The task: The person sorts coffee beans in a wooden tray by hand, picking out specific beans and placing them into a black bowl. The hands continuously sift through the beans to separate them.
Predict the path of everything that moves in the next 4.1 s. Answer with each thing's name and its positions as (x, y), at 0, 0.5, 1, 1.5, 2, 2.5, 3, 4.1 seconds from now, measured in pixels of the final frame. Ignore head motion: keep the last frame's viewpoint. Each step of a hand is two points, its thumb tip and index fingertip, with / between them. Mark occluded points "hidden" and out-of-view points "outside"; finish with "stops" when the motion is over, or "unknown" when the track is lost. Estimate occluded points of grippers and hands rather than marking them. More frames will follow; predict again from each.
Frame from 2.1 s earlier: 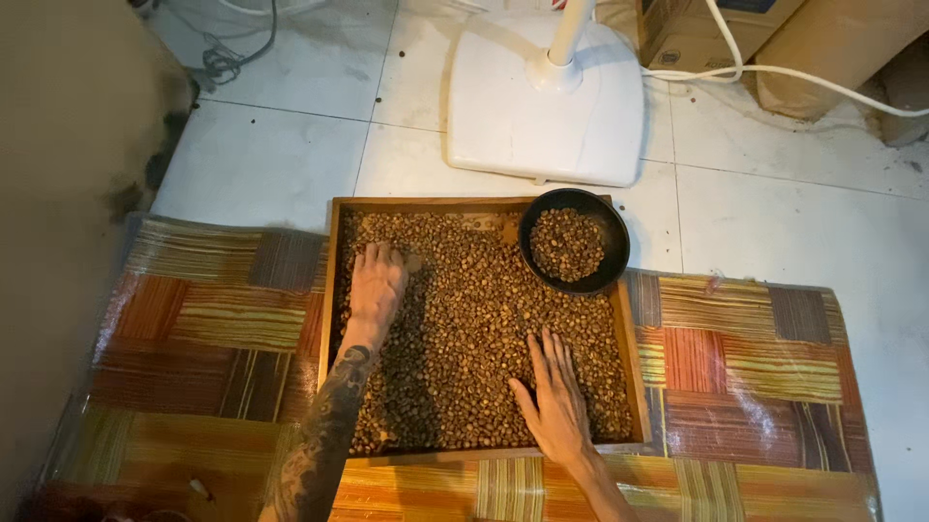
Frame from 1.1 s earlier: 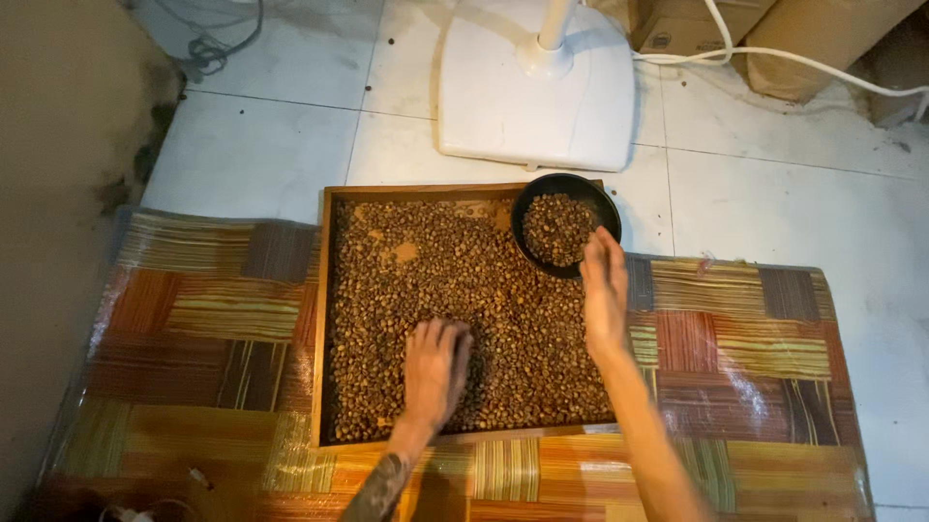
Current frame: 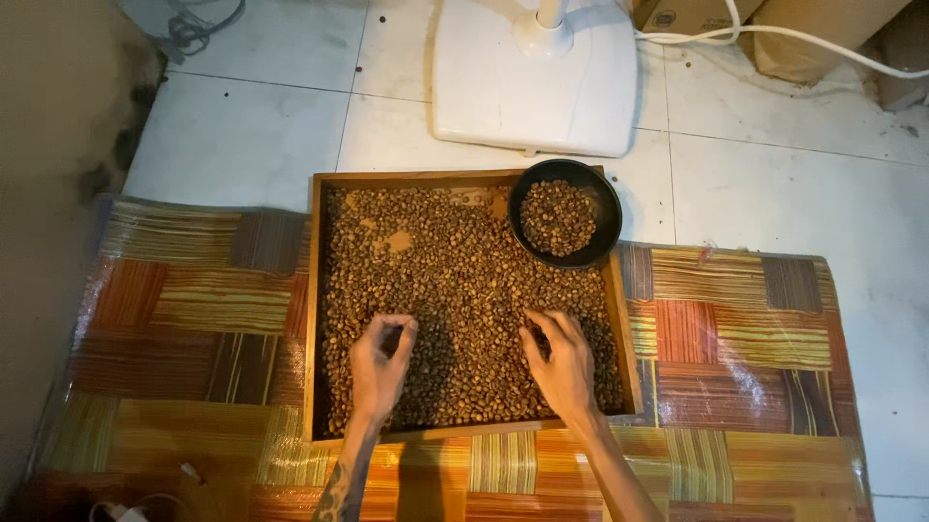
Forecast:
left hand: (409, 323)/(411, 320) (428, 338)/(426, 328) (479, 377)/(485, 361) (425, 300)/(425, 282) (421, 354)/(419, 345) (442, 357)/(439, 348) (460, 345)/(461, 342) (456, 328)/(449, 334)
right hand: (523, 329)/(524, 313) (486, 344)/(484, 336) (546, 338)/(531, 337) (521, 364)/(522, 358) (494, 357)/(487, 352) (481, 358)/(477, 354) (479, 368)/(479, 368) (477, 331)/(477, 329)

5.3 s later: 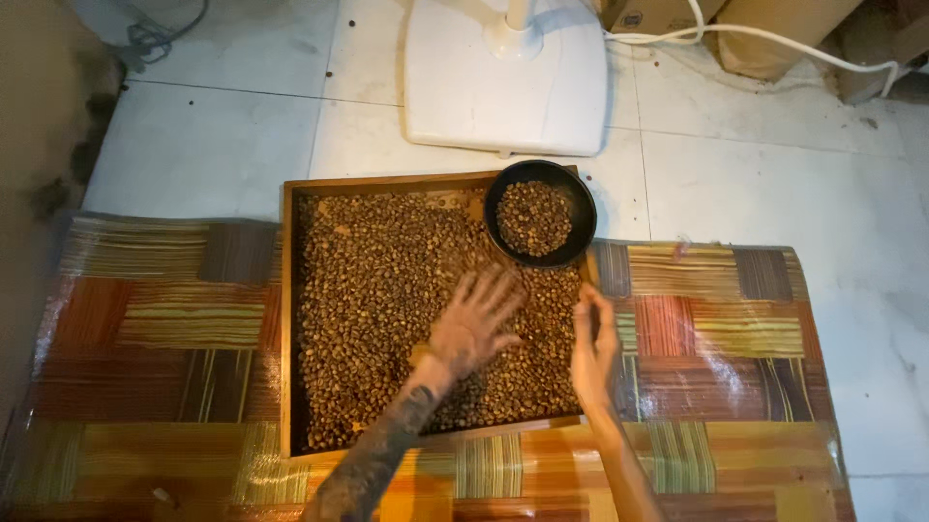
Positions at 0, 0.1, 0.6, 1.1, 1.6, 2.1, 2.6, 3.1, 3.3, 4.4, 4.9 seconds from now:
left hand: (522, 338)/(519, 292) (490, 313)/(482, 271) (406, 324)/(385, 285) (362, 344)/(366, 325) (363, 341)/(359, 318) (427, 347)/(420, 341) (435, 370)/(436, 348) (425, 364)/(429, 354) (420, 352)/(414, 351) (438, 347)/(441, 345) (440, 351)/(445, 343)
right hand: (578, 298)/(584, 282) (560, 315)/(571, 293) (472, 342)/(489, 292) (541, 320)/(537, 307) (526, 300)/(527, 301) (507, 317)/(501, 313) (558, 314)/(540, 313) (547, 318)/(548, 311) (531, 319)/(537, 320) (498, 343)/(483, 341) (467, 346)/(465, 338)

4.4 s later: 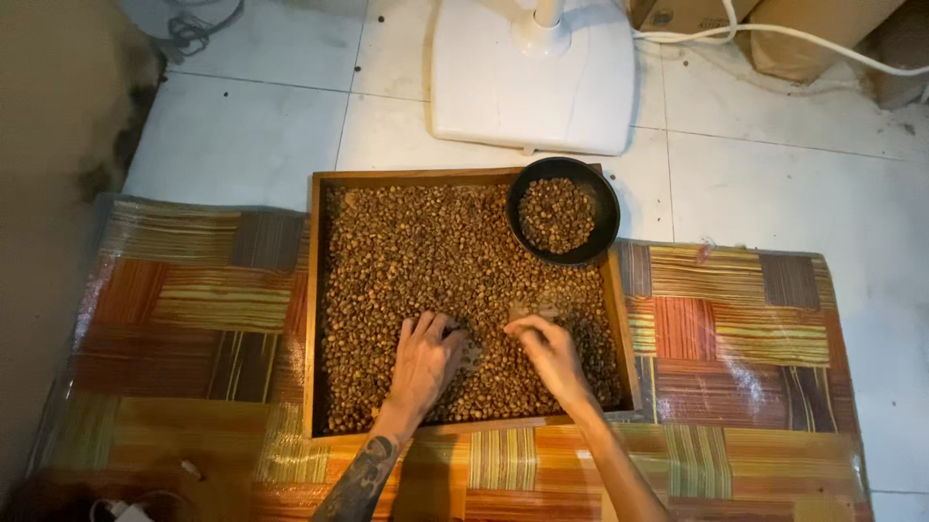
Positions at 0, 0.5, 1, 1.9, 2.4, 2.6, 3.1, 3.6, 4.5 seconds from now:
left hand: (460, 339)/(462, 337) (461, 343)/(465, 336) (450, 335)/(439, 341) (475, 353)/(475, 335) (434, 302)/(428, 289) (440, 303)/(433, 279) (444, 301)/(438, 276) (500, 337)/(495, 322) (482, 274)/(488, 260)
right hand: (520, 338)/(504, 336) (488, 339)/(486, 331) (480, 333)/(479, 325) (497, 337)/(482, 337) (505, 331)/(491, 343) (511, 336)/(496, 347) (515, 331)/(500, 340) (518, 311)/(499, 318) (583, 303)/(569, 291)

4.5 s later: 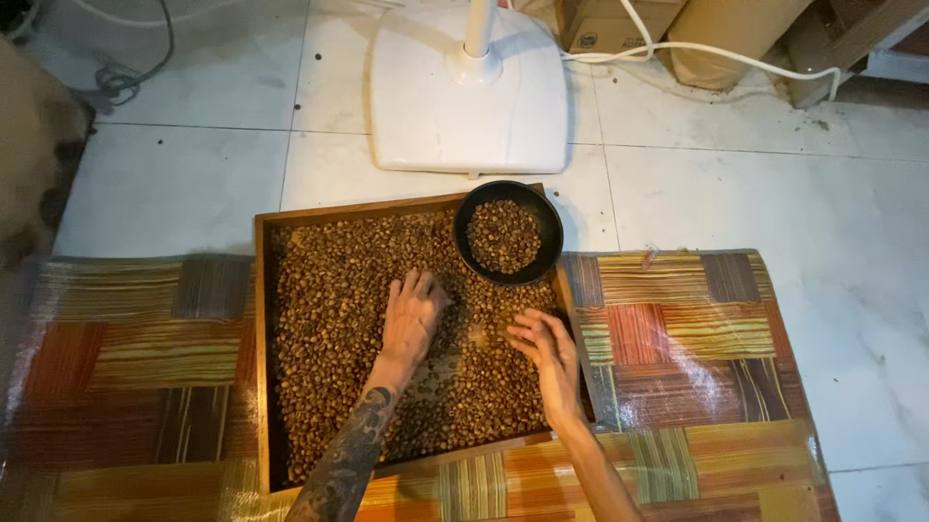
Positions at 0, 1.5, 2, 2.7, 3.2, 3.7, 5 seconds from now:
left hand: (440, 304)/(445, 288) (447, 356)/(435, 321) (365, 312)/(364, 308) (343, 343)/(340, 342) (419, 375)/(380, 336) (426, 358)/(404, 318) (378, 326)/(382, 317)
right hand: (535, 326)/(522, 314) (504, 372)/(504, 354) (491, 371)/(490, 353) (404, 316)/(401, 331) (461, 314)/(455, 311) (472, 341)/(475, 341) (404, 338)/(400, 328)

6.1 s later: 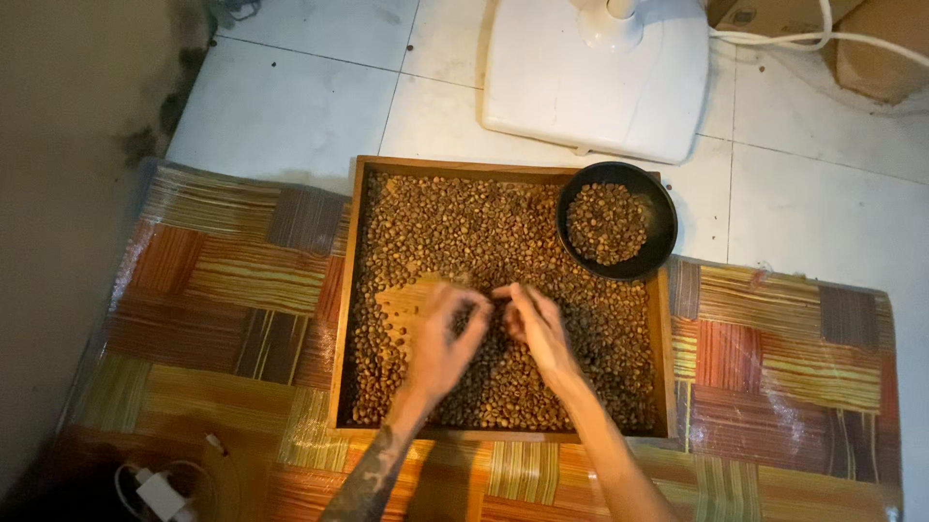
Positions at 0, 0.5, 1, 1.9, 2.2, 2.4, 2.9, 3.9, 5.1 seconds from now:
left hand: (483, 310)/(486, 301) (515, 260)/(504, 213) (485, 348)/(475, 308) (536, 335)/(521, 278) (556, 371)/(548, 307) (529, 343)/(522, 291) (515, 334)/(509, 283) (529, 330)/(532, 279) (529, 340)/(523, 299)
right hand: (516, 293)/(497, 298) (620, 252)/(649, 229) (495, 311)/(519, 265) (540, 346)/(562, 297) (539, 347)/(560, 300) (539, 337)/(564, 289) (523, 342)/(556, 288) (531, 342)/(564, 292) (611, 333)/(613, 315)

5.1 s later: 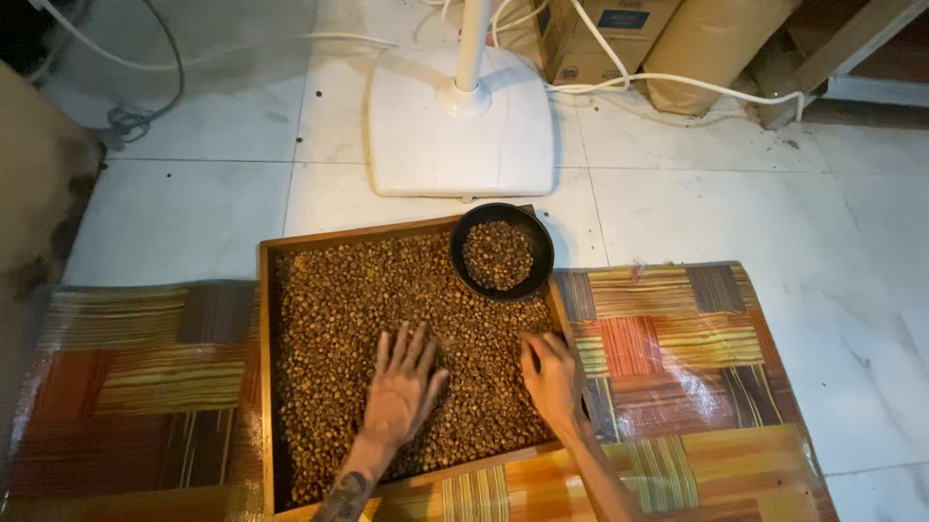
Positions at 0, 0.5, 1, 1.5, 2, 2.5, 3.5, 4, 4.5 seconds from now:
left hand: (450, 373)/(438, 337) (431, 340)/(423, 321) (472, 335)/(470, 310) (410, 347)/(408, 343) (424, 333)/(427, 335) (446, 292)/(446, 297) (462, 318)/(452, 320) (429, 321)/(425, 313) (445, 334)/(429, 333)
right hand: (523, 347)/(521, 332) (478, 364)/(479, 340) (508, 325)/(519, 291) (474, 367)/(469, 345) (485, 315)/(481, 320) (484, 328)/(504, 319) (502, 325)/(491, 322) (471, 316)/(468, 306) (484, 321)/(483, 316)

